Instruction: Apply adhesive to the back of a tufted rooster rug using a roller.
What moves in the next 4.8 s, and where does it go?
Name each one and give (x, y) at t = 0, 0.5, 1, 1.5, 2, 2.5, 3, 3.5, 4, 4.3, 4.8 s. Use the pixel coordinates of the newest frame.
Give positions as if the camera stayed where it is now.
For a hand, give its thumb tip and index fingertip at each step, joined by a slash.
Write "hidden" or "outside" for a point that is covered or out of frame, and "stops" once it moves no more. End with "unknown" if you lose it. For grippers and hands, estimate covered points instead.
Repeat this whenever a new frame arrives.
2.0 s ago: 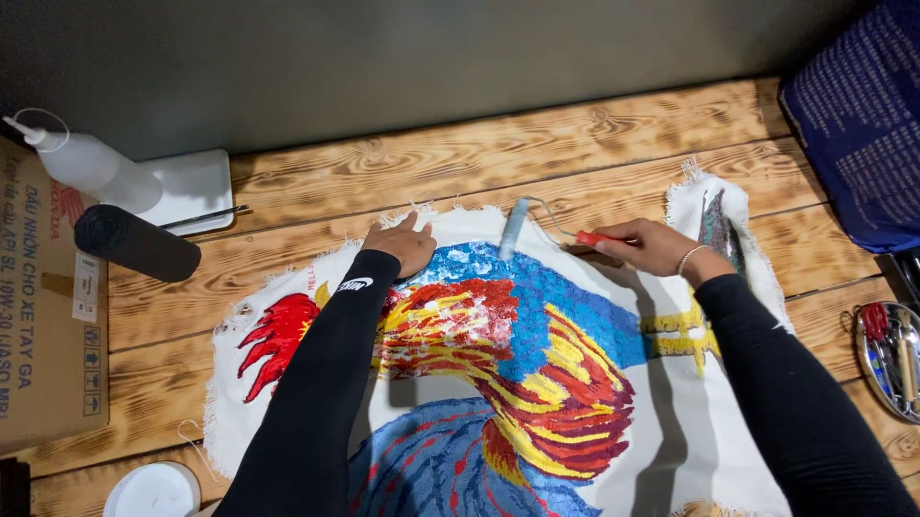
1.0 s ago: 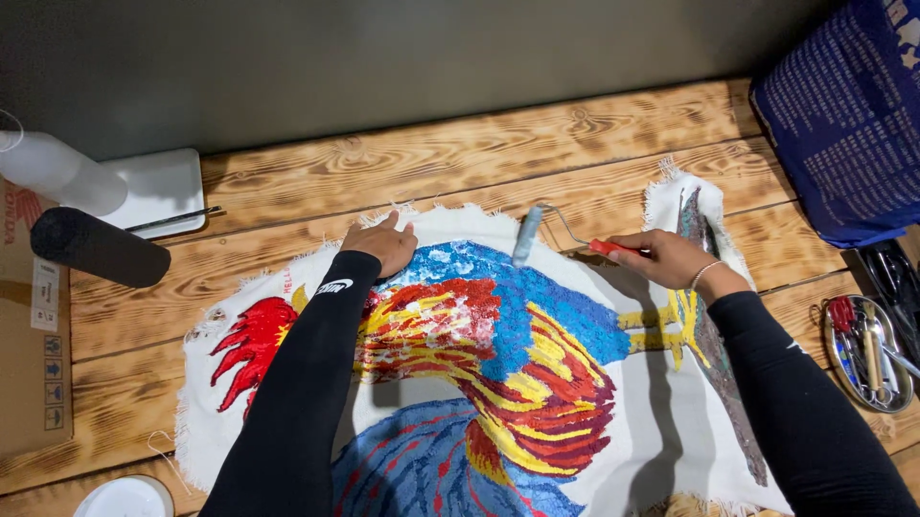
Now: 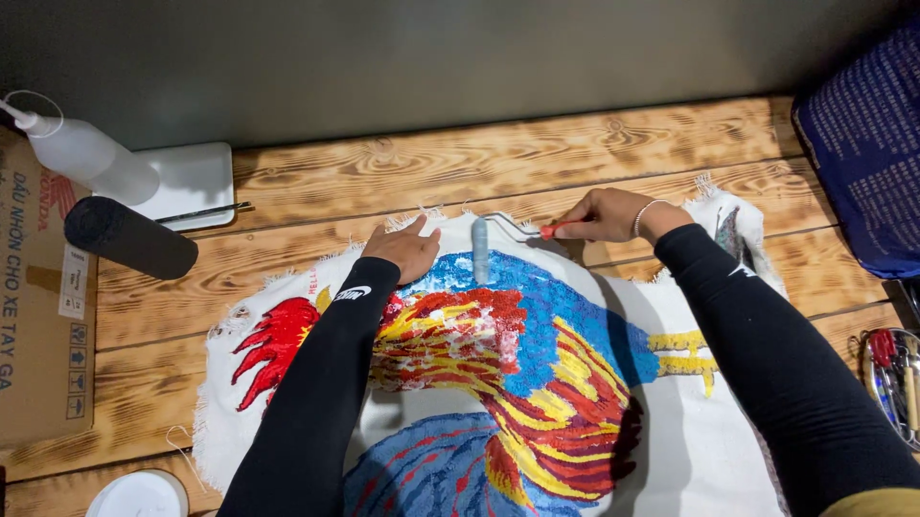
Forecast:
small paint roller with red handle: (520, 231) (522, 249) (497, 251) (478, 252) (482, 255) (491, 265) (518, 261) (523, 264) (565, 292) (456, 312) (448, 322)
left hand: (435, 235)/(437, 250) (425, 237)/(436, 231) (424, 234)/(436, 233) (414, 230)/(430, 231) (379, 231)/(403, 246) (385, 245)/(384, 247) (386, 246)/(384, 244) (385, 246)/(381, 251) (387, 245)/(387, 252) stops
right hand: (560, 236)/(564, 231) (554, 247)/(562, 250) (535, 248)/(540, 247) (512, 253)/(510, 252) (516, 258)/(517, 255) (528, 267)/(530, 265) (543, 259)/(558, 253) (549, 267)/(572, 257) (596, 299)/(608, 297) (499, 317)/(501, 311) (481, 329)/(484, 322)

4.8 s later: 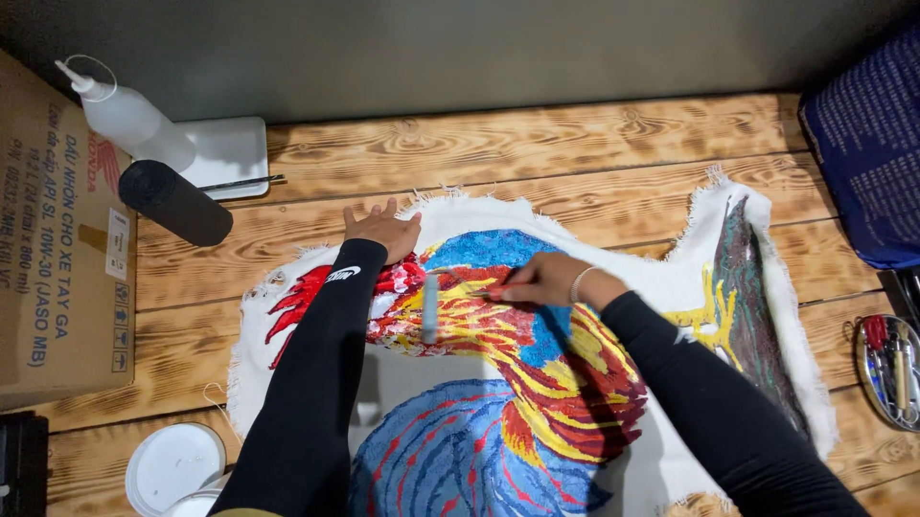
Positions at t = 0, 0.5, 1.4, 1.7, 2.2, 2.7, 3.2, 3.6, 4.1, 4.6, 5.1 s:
small paint roller with red handle: (471, 292) (522, 307) (473, 339) (395, 321) (383, 303) (430, 301) (454, 309) (496, 322) (451, 297) (453, 310) (468, 326)
left hand: (416, 219)/(417, 221) (414, 221)/(409, 224) (353, 371)/(308, 341) (359, 377)/(306, 340) (363, 377)/(291, 311) (359, 385)/(295, 290) (363, 385)/(300, 292) (364, 384)/(301, 296) (370, 375)/(311, 304) stops
right hand: (504, 298)/(504, 294) (554, 312)/(556, 312) (495, 343)/(511, 350) (421, 340)/(440, 336) (409, 323)/(442, 342) (458, 322)/(480, 322) (473, 325)/(493, 327) (529, 335)/(542, 329) (476, 309)/(501, 301) (482, 318)/(500, 305) (498, 337)/(517, 325)

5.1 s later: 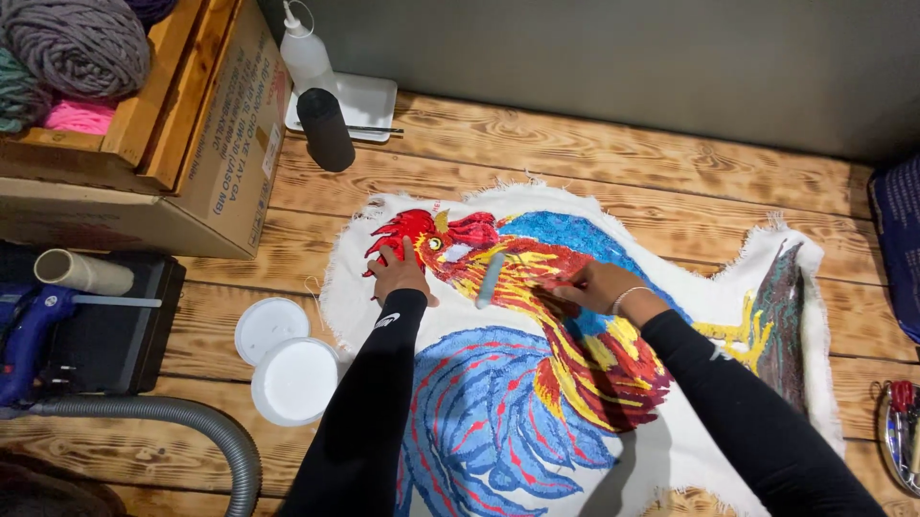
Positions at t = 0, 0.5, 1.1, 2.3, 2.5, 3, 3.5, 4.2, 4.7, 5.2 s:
small paint roller with red handle: (529, 281) (529, 291) (510, 277) (475, 260) (509, 284) (513, 287) (525, 293) (571, 333) (387, 371) (317, 408)
left hand: (437, 307)/(402, 237) (437, 308)/(401, 236) (434, 311)/(401, 236) (432, 308)/(400, 233) (433, 309)/(401, 234) (435, 307)/(401, 235) (435, 306)/(397, 236) (436, 305)/(408, 257) (358, 440)/(345, 432) (322, 436)/(276, 435)
right hand: (555, 294)/(572, 293) (556, 306)/(574, 308) (534, 298)/(553, 308) (497, 290)/(516, 300) (528, 312)/(546, 320) (536, 310)/(552, 317) (548, 319)/(559, 323) (599, 355)/(608, 371) (430, 429)/(432, 403) (371, 453)/(375, 431)

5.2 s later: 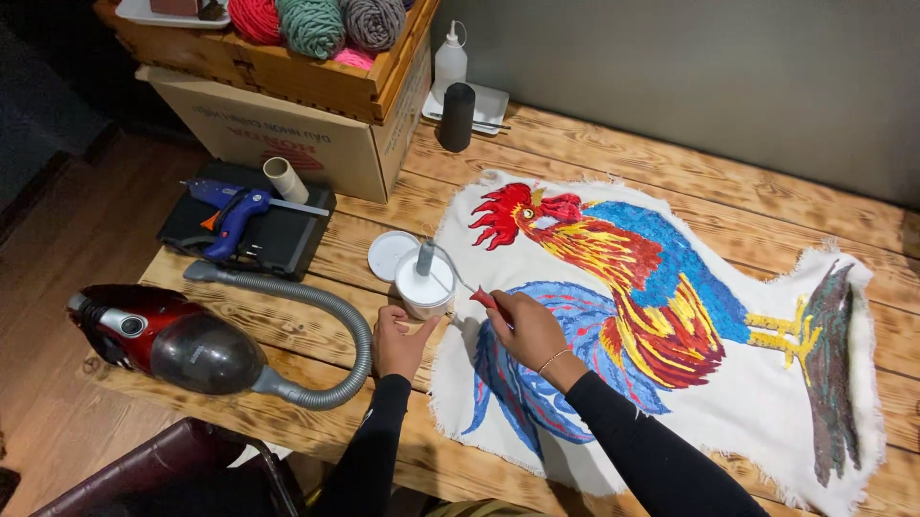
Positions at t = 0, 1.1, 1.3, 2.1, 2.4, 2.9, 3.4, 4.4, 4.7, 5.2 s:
small paint roller with red handle: (456, 276) (538, 267) (609, 263) (606, 228) (621, 233) (642, 239) (623, 239) (618, 243) (629, 249) (629, 257)
left hand: (438, 320)/(404, 314) (499, 310)/(488, 320) (528, 287)/(517, 288) (535, 260)/(521, 244) (536, 263)/(522, 244) (543, 266)/(530, 246) (537, 269)/(521, 251) (524, 269)/(508, 256) stops
right hand: (490, 314)/(492, 303) (576, 303)/(551, 304) (629, 303)/(613, 309) (606, 258)/(609, 248) (621, 260)/(624, 250) (641, 266)/(646, 258) (623, 266)/(622, 260) (624, 275)/(623, 268) (631, 275)/(634, 268) (635, 288)/(639, 279)

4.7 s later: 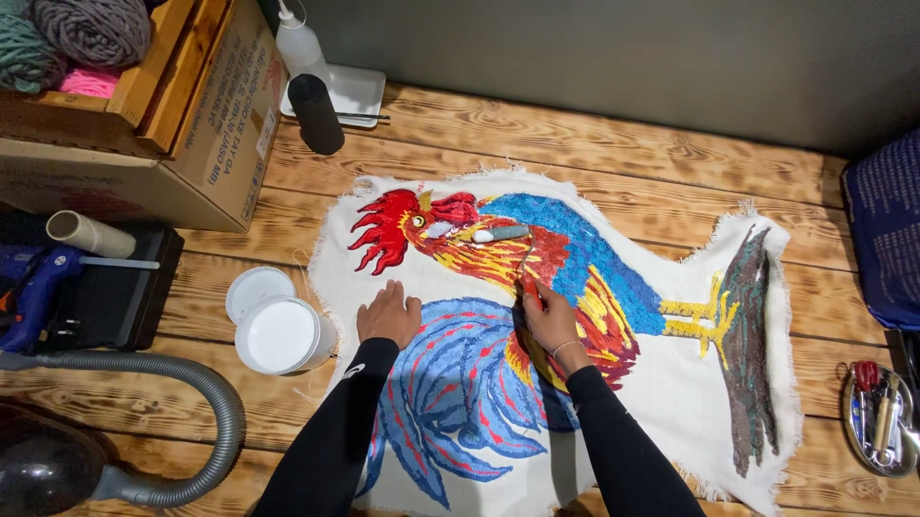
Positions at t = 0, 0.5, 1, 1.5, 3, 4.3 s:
small paint roller with red handle: (523, 261) (525, 271) (538, 274) (538, 247) (594, 282) (572, 319)
left hand: (410, 300)/(394, 282) (408, 300)/(394, 281) (408, 298)/(394, 283) (407, 298)/(395, 284) (408, 303)/(395, 287) (393, 329)/(384, 309)
right hand: (526, 294)/(532, 281) (532, 307)/(538, 293) (547, 306)/(550, 294) (539, 276)/(540, 267) (592, 318)/(595, 310) (573, 357)/(580, 344)

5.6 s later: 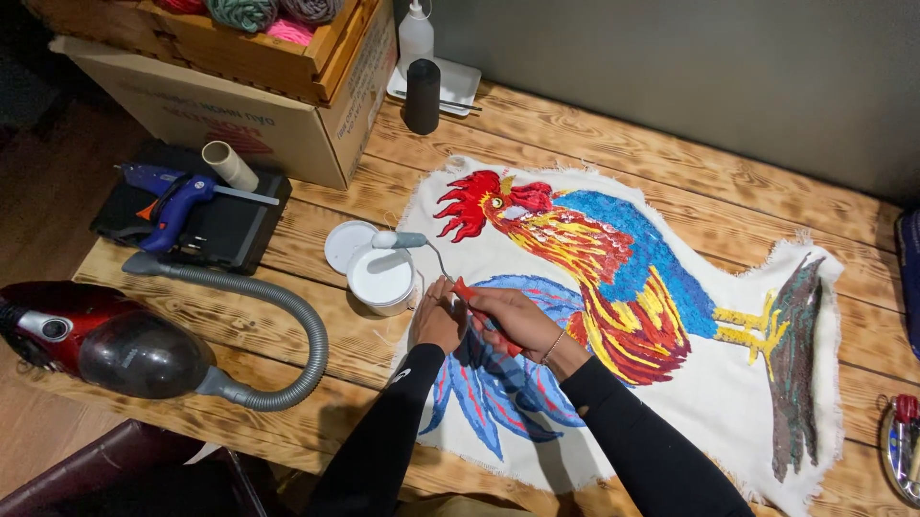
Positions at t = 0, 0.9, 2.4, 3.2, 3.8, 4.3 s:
small paint roller with red handle: (437, 260) (579, 248) (521, 219) (509, 224) (490, 227) (503, 221)
left hand: (461, 304)/(449, 280) (467, 282)/(456, 259) stops
right hand: (475, 301)/(465, 310) (592, 288)/(583, 300) (530, 255)/(531, 247) (518, 257)/(517, 247) (505, 262)/(503, 248) (514, 256)/(516, 249)

